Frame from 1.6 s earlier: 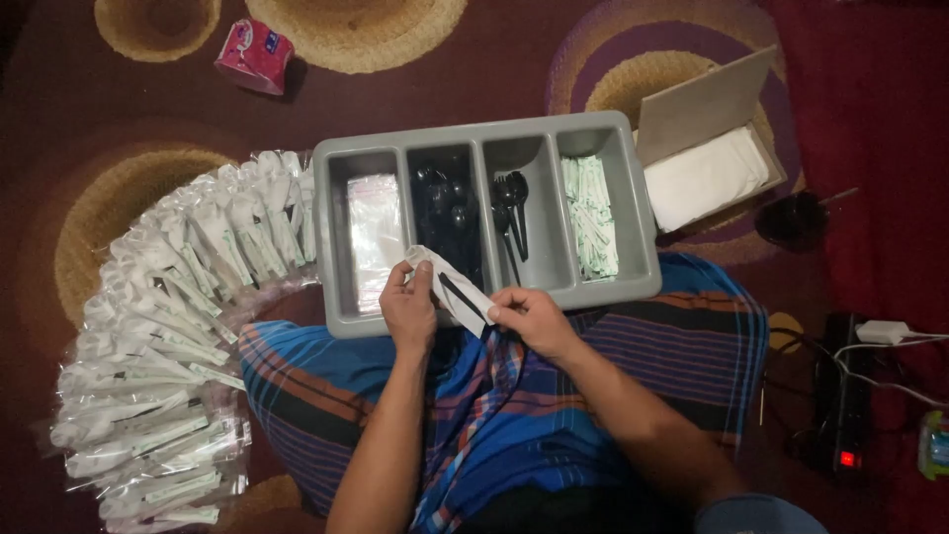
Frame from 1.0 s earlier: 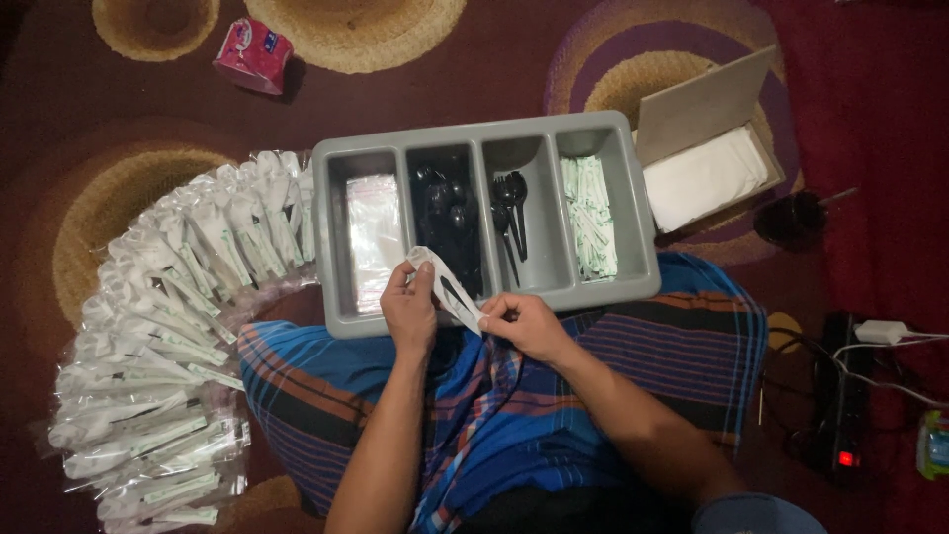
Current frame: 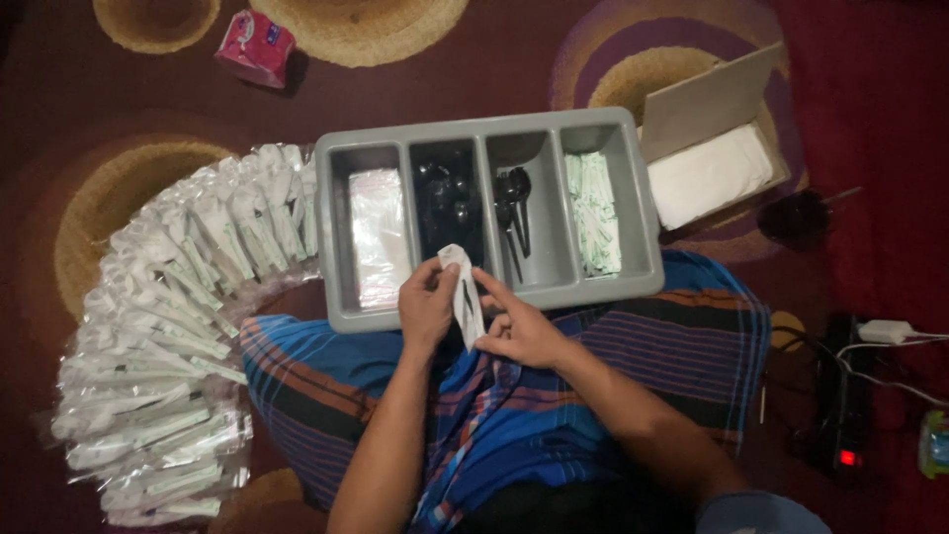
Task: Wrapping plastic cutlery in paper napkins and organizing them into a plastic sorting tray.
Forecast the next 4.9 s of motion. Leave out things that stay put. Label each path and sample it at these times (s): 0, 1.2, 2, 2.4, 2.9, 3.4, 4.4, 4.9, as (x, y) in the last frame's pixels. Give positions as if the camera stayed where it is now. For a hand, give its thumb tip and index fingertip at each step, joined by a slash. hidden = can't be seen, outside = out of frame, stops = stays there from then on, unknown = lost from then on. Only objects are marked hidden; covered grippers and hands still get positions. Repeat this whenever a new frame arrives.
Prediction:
black plastic cutlery wrapped in white napkin: (464, 294) (501, 270) (590, 222) (587, 228) (572, 234) (573, 234) (573, 238) (581, 238)
left hand: (455, 270)/(452, 264) (490, 282)/(479, 254) (544, 264)/(544, 255) (548, 278)/(551, 270) (542, 293)/(546, 285) (543, 295)/(547, 287) (546, 291)/(545, 289) (555, 296)/(551, 293)
right hand: (477, 343)/(477, 271) (496, 324)/(519, 242) (553, 262)/(627, 200) (554, 272)/(619, 202) (545, 283)/(598, 207) (544, 282)/(596, 207) (545, 273)/(599, 211) (560, 265)/(621, 202)

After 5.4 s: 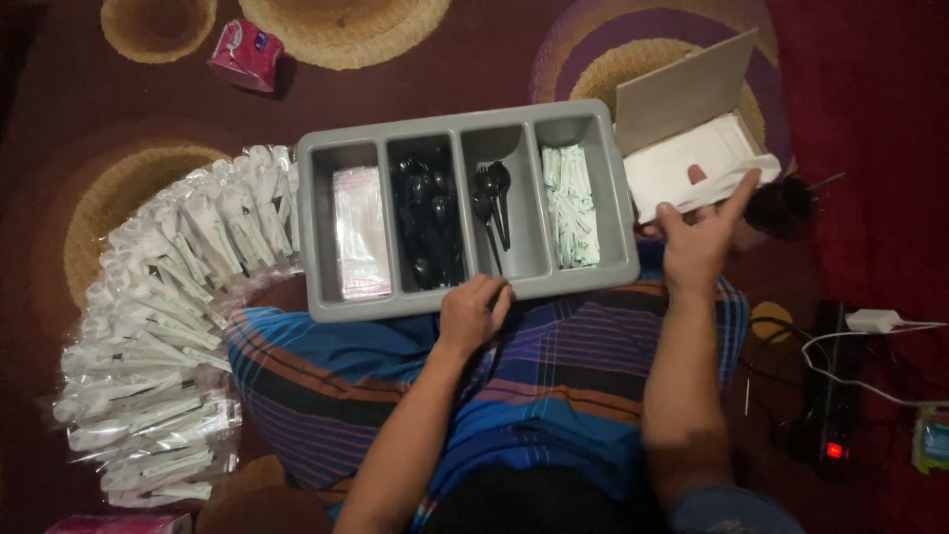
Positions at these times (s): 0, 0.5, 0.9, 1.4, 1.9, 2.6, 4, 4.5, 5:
black plastic cutlery wrapped in white napkin: (715, 187) (684, 186) (658, 192) (660, 189) (656, 182) (618, 195) (598, 198) stops
green and white toothpick packet: hidden hidden hidden hidden (542, 180) (580, 206) (588, 204) stops
left hand: (506, 289)/(506, 284) (550, 251)/(554, 237) (580, 203)/(576, 210) (576, 205)/(576, 208) (532, 190)/(543, 191) (574, 214)/(578, 205) (581, 211)/(581, 192) (579, 216)/(578, 201) (576, 224)/(577, 205)
right hand: (665, 207)/(764, 178) (642, 205)/(730, 170) (622, 217)/(702, 173) (624, 212)/(705, 170) (613, 214)/(692, 165) (581, 227)/(652, 172) (566, 238)/(624, 172) stops

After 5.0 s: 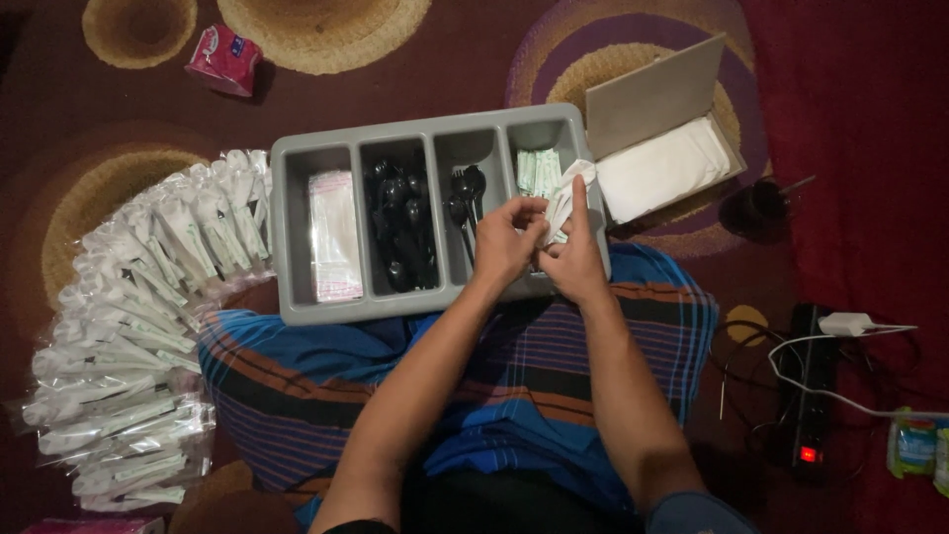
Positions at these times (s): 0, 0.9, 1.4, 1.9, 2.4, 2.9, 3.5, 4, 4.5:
right hand: (533, 246)/(587, 179) (545, 249)/(581, 182) (541, 249)/(578, 181) (544, 247)/(572, 183) (546, 249)/(573, 184) (546, 250)/(574, 185) (550, 243)/(570, 182) (546, 241)/(558, 181) (547, 242)/(541, 195)

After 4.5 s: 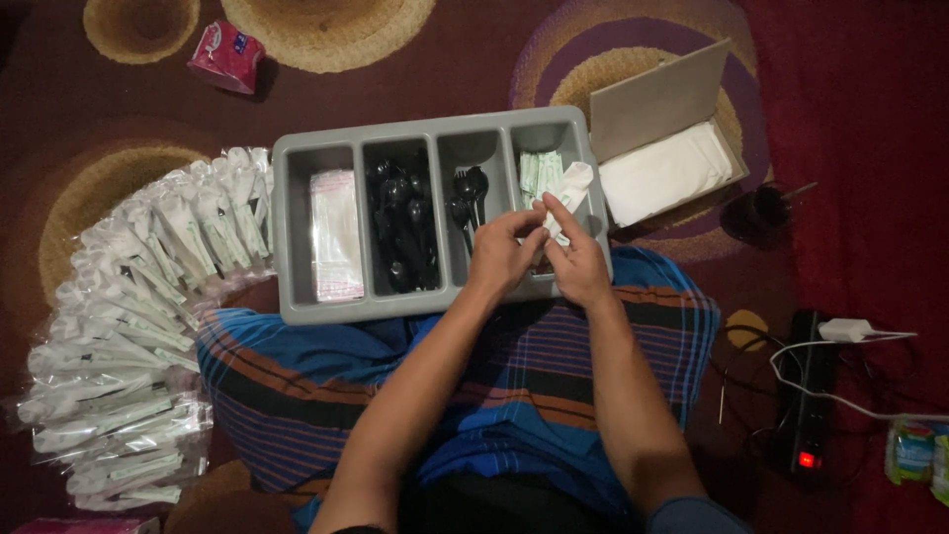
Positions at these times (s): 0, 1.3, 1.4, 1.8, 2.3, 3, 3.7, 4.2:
left hand: (542, 234)/(546, 220) (539, 250)/(540, 231) (539, 251)/(539, 234) (537, 247)/(529, 237) (539, 245)/(529, 244) stops
right hand: (550, 243)/(545, 195) (554, 240)/(554, 193) (553, 239)/(553, 193) (551, 237)/(554, 191) (555, 235)/(560, 188) (554, 236)/(561, 187) (549, 235)/(559, 189) (564, 220)/(565, 182)

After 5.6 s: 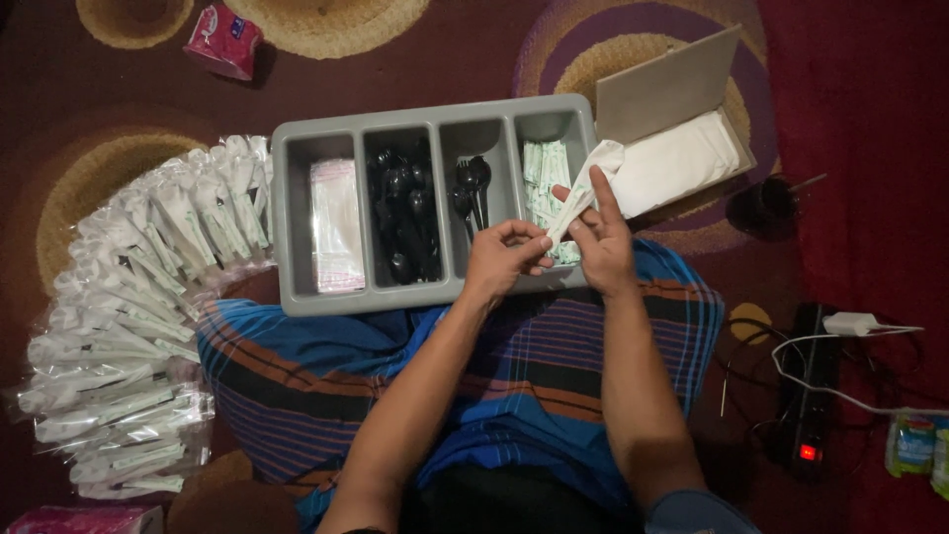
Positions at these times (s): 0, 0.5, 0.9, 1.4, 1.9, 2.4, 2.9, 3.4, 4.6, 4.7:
right hand: (572, 222)/(599, 167) (574, 221)/(608, 166) (561, 225)/(608, 163) (554, 226)/(610, 165) (550, 228)/(614, 164) (545, 236)/(614, 164) (552, 229)/(615, 163) (550, 230)/(613, 162) (553, 222)/(610, 164) (558, 221)/(613, 165)

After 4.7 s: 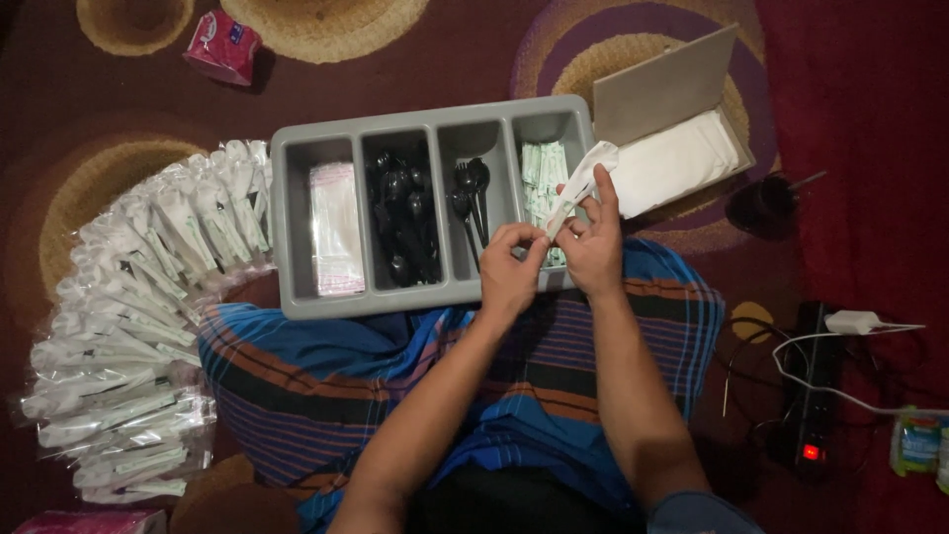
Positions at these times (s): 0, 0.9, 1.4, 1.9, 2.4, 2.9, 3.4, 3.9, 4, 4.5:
right hand: (555, 223)/(609, 166) (556, 227)/(599, 166) (551, 226)/(592, 169) (550, 229)/(589, 171) (552, 229)/(587, 172) (561, 224)/(582, 174) (571, 215)/(595, 170) (579, 217)/(621, 165) (576, 215)/(619, 167) (575, 209)/(637, 168)

